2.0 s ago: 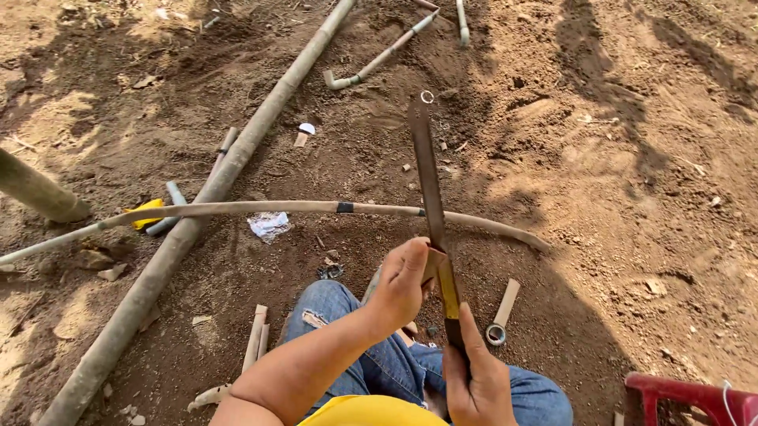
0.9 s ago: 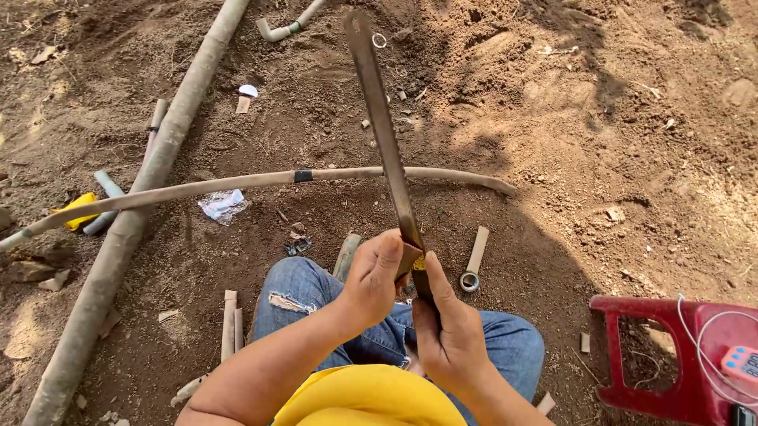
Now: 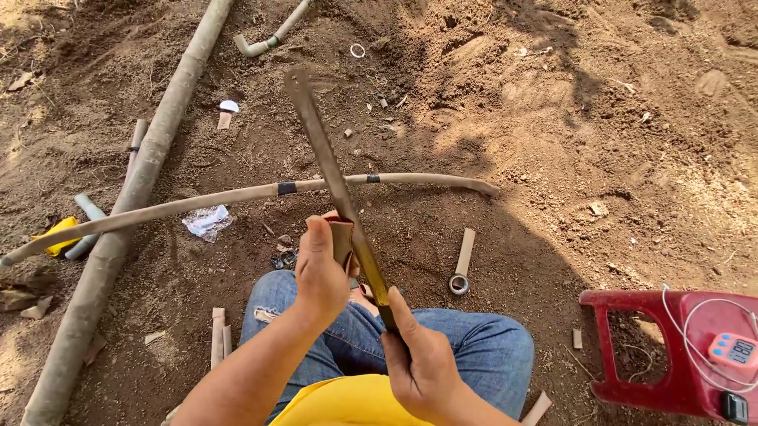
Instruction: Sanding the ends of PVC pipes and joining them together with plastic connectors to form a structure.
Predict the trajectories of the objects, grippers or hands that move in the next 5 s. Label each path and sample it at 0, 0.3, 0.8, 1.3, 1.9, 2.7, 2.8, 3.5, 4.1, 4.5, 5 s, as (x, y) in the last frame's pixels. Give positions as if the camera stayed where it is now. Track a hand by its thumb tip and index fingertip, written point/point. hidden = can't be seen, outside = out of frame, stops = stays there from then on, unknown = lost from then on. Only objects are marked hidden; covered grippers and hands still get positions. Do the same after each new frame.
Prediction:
hacksaw blade with taped handle: (341, 201) (341, 197) (367, 183) (348, 190) (359, 182) (370, 190) (401, 167) (413, 149) (392, 159) (394, 153) (433, 169)
short tan hose piece with red lining: (341, 240) (340, 241) (383, 265) (360, 257) (382, 267) (362, 234) (403, 251) (364, 243) (385, 262) (401, 272) (405, 307)
left hand: (313, 224)/(355, 224) (309, 228)/(351, 219) (363, 255)/(398, 270) (337, 249)/(376, 252) (363, 253)/(393, 270) (346, 226)/(382, 235) (387, 244)/(410, 258) (379, 255)/(366, 221) (373, 244)/(379, 250) (397, 268)/(408, 279) (390, 295)/(403, 308)
right hand: (390, 343)/(391, 290) (388, 346)/(392, 296) (409, 324)/(408, 275) (397, 334)/(396, 286) (402, 323)/(403, 273) (409, 326)/(412, 276) (424, 303)/(429, 252) (417, 297)/(437, 239) (380, 295)/(398, 263) (417, 288)/(420, 281) (431, 294)/(427, 295)

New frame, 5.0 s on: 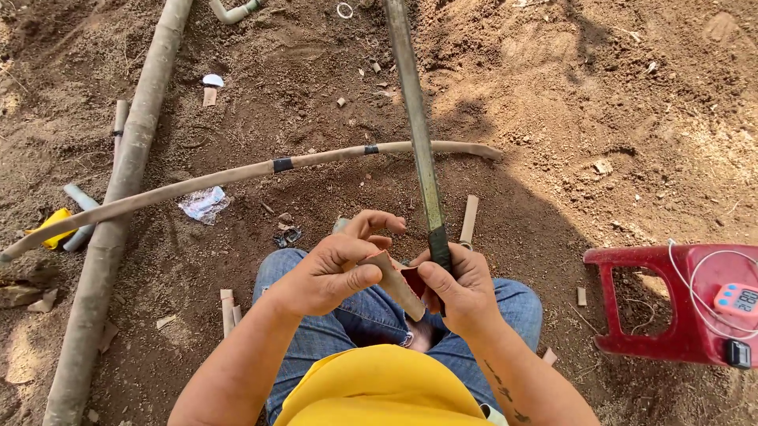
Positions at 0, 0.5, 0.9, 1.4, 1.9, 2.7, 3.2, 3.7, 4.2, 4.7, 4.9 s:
hacksaw blade with taped handle: (419, 136) (452, 131) (444, 128) (376, 154) (395, 179) (382, 190) (381, 174) (394, 148) (391, 162) (405, 133) (417, 119)
short tan hose piece with red lining: (397, 282) (398, 266) (396, 257) (383, 246) (402, 252) (398, 258) (396, 262) (409, 263) (410, 263) (410, 268) (409, 272)
left hand: (379, 271)/(394, 283) (385, 264)/(388, 263) (384, 260)/(389, 255) (396, 263)/(387, 231) (407, 269)/(406, 233) (400, 268)/(402, 240) (395, 278)/(409, 236) (400, 276)/(394, 223) (400, 260)/(399, 222) (395, 268)/(412, 225) (386, 267)/(405, 251)
right hand: (423, 266)/(419, 267) (425, 268)/(422, 258) (417, 265)/(421, 254) (405, 277)/(407, 255) (418, 284)/(421, 259) (413, 279)/(412, 248) (406, 277)/(406, 254) (402, 261)/(399, 243) (407, 277)/(412, 228) (410, 262)/(404, 236) (426, 270)/(406, 237)

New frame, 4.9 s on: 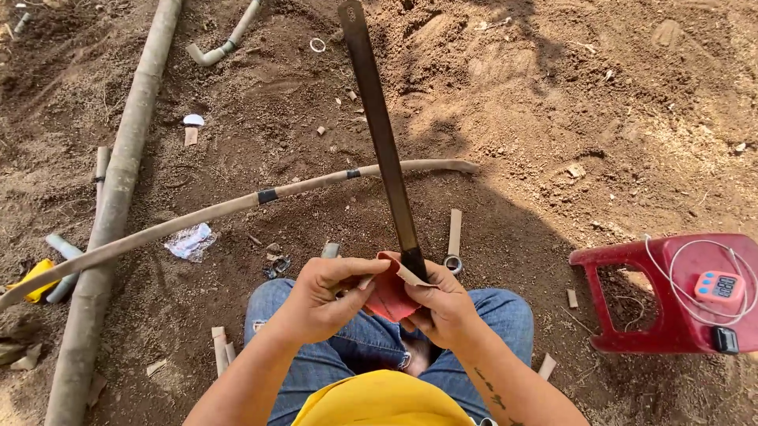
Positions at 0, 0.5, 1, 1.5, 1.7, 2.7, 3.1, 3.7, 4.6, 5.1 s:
hacksaw blade with taped handle: (385, 148) (443, 182) (378, 270) (447, 251) (514, 263) (538, 342) stops
short tan hose piece with red lining: (391, 290) (378, 276) (300, 228) (287, 239) (275, 253) (282, 252) (283, 267) (286, 264) (268, 276) (264, 287)
left hand: (369, 288)/(385, 270) (366, 265)/(373, 243) (300, 233)/(306, 218) (286, 244)/(293, 247) (279, 260)/(282, 257) (278, 266)/(288, 251) (288, 279)/(289, 270) (289, 278)/(300, 266) (282, 280)/(286, 275) (272, 294)/(276, 286)
right hand: (408, 287)/(386, 258) (424, 262)/(417, 246) (429, 333)/(419, 313) (474, 316)/(473, 289) (527, 326)/(536, 306) outside/(559, 423) outside (621, 415)/(615, 415) (718, 105)/(722, 99) outside

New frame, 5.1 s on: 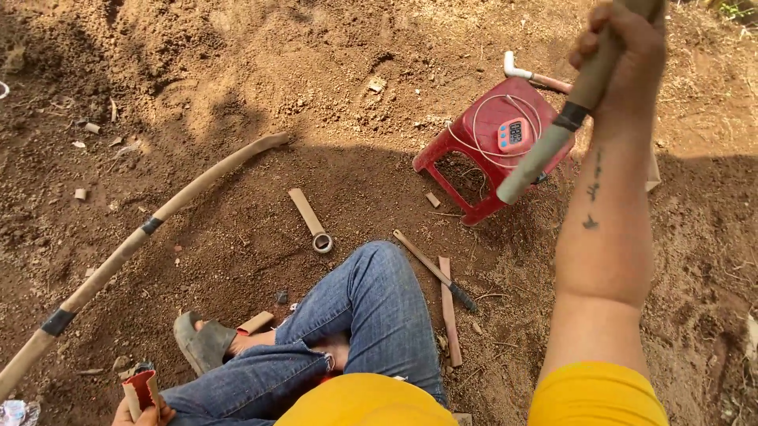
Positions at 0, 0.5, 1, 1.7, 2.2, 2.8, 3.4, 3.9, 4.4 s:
short tan hose piece with red lining: (141, 392) (226, 361) (246, 360) (198, 351) (297, 348) (293, 341) (343, 342) (397, 366) (413, 367)
long tan hose with black tape bands: (57, 322) (57, 322) (57, 322) (57, 322) (57, 322) (57, 322) (57, 322) (57, 322) (76, 322)
long tan hose with pale PVC pipe end: (592, 83) (598, 215) (552, 229) (529, 300) (529, 313) (529, 313) (507, 293) (525, 279) (526, 273)
left hand: (156, 392)/(156, 379) (232, 376)/(232, 360) (270, 355)/(275, 335) (224, 358)/(248, 351) (295, 372)/(287, 378) (277, 347)/(291, 368) (265, 359)/(268, 359) (199, 282)/(189, 284) (199, 259)/(169, 242)
right hand: (599, 11)/outside (457, 274)/(464, 251) (375, 288)/(358, 294) (308, 371)/(301, 337) (297, 361)/(290, 341) (304, 326)/(295, 333) (339, 339)/(363, 352) (390, 364)/(381, 353) (407, 371)/(400, 356)

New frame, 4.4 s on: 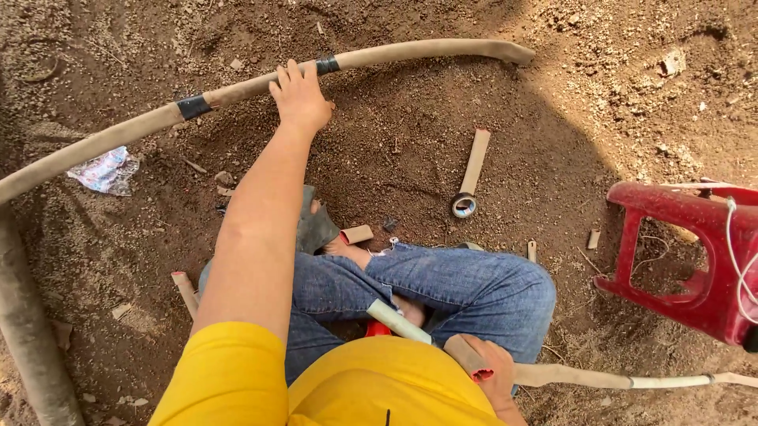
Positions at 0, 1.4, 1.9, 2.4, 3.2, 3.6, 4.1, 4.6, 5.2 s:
short tan hose piece with red lining: (469, 357) (567, 292) hidden hidden (574, 329) (592, 317) (601, 340) (605, 355) (598, 350)
long tan hose with black tape bands: (193, 106) (131, 279) (127, 367) outside (122, 340) (137, 422) outside outside outside
long tan hose with pale PVC pipe end: (669, 381) (640, 373) (593, 288) (557, 223) (710, 403) (733, 411) outside outside outside
left hand: (327, 107)/(307, 66) (301, 298)/(289, 273) (343, 329)/(324, 317) (159, 332)/(153, 328) (479, 363)/(451, 334) (477, 372)/(456, 355) (410, 319)/(414, 305) (440, 370)/(433, 367) (434, 403)/(436, 369)
right hand: (461, 357)/(461, 337) (540, 287)/(534, 273) unknown

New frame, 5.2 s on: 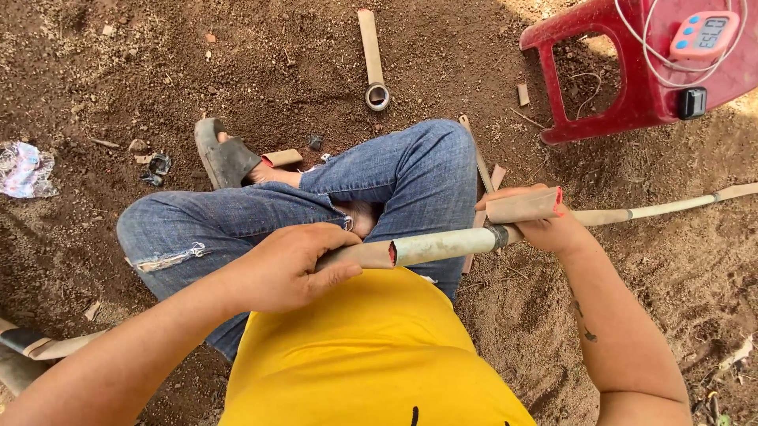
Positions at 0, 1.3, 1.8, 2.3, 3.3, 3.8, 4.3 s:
short tan hose piece with red lining: (523, 207) (363, 194) (351, 215) (359, 237) (360, 241) (369, 247) (394, 241)
long tan hose with black tape bands: (21, 341) (21, 354) (21, 350) (22, 348) (37, 337) outside outside
long tan hose with pale PVC pipe end: (672, 206) (627, 208) (632, 208) (633, 211) (645, 234) (625, 249) (407, 253)
left hand: (351, 267)/(358, 249) (345, 211)/(337, 205) (336, 229)/(325, 215) (344, 252)/(342, 211) (331, 248)/(335, 234) (357, 254)/(352, 247) (369, 260)/(366, 250)
right hand: (500, 205)/(487, 216) (384, 198)/(389, 196) (378, 210)/(375, 213) (381, 236)/(395, 246) (391, 271)/(381, 230) (390, 273)/(366, 242) (409, 263)/(386, 236)

